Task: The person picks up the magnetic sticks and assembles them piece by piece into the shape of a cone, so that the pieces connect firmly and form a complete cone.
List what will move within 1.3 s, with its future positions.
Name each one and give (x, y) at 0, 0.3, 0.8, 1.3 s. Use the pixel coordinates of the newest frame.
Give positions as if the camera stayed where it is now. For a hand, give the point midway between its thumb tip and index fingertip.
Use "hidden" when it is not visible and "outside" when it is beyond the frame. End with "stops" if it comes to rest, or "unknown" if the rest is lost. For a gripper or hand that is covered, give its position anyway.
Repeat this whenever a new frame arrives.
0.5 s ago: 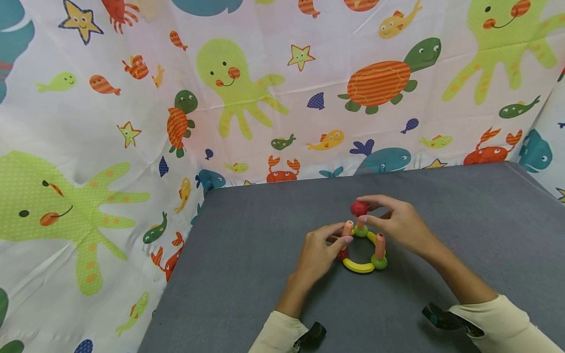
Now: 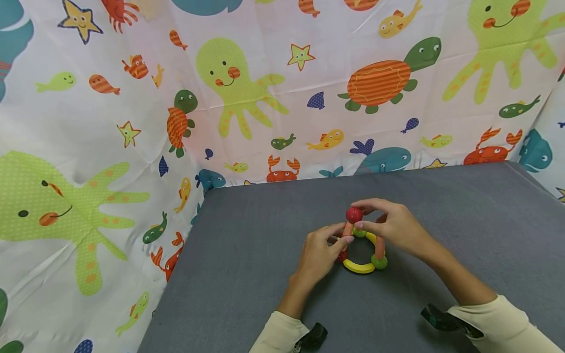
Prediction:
right hand: (356, 216) (356, 217) (374, 223) (379, 248)

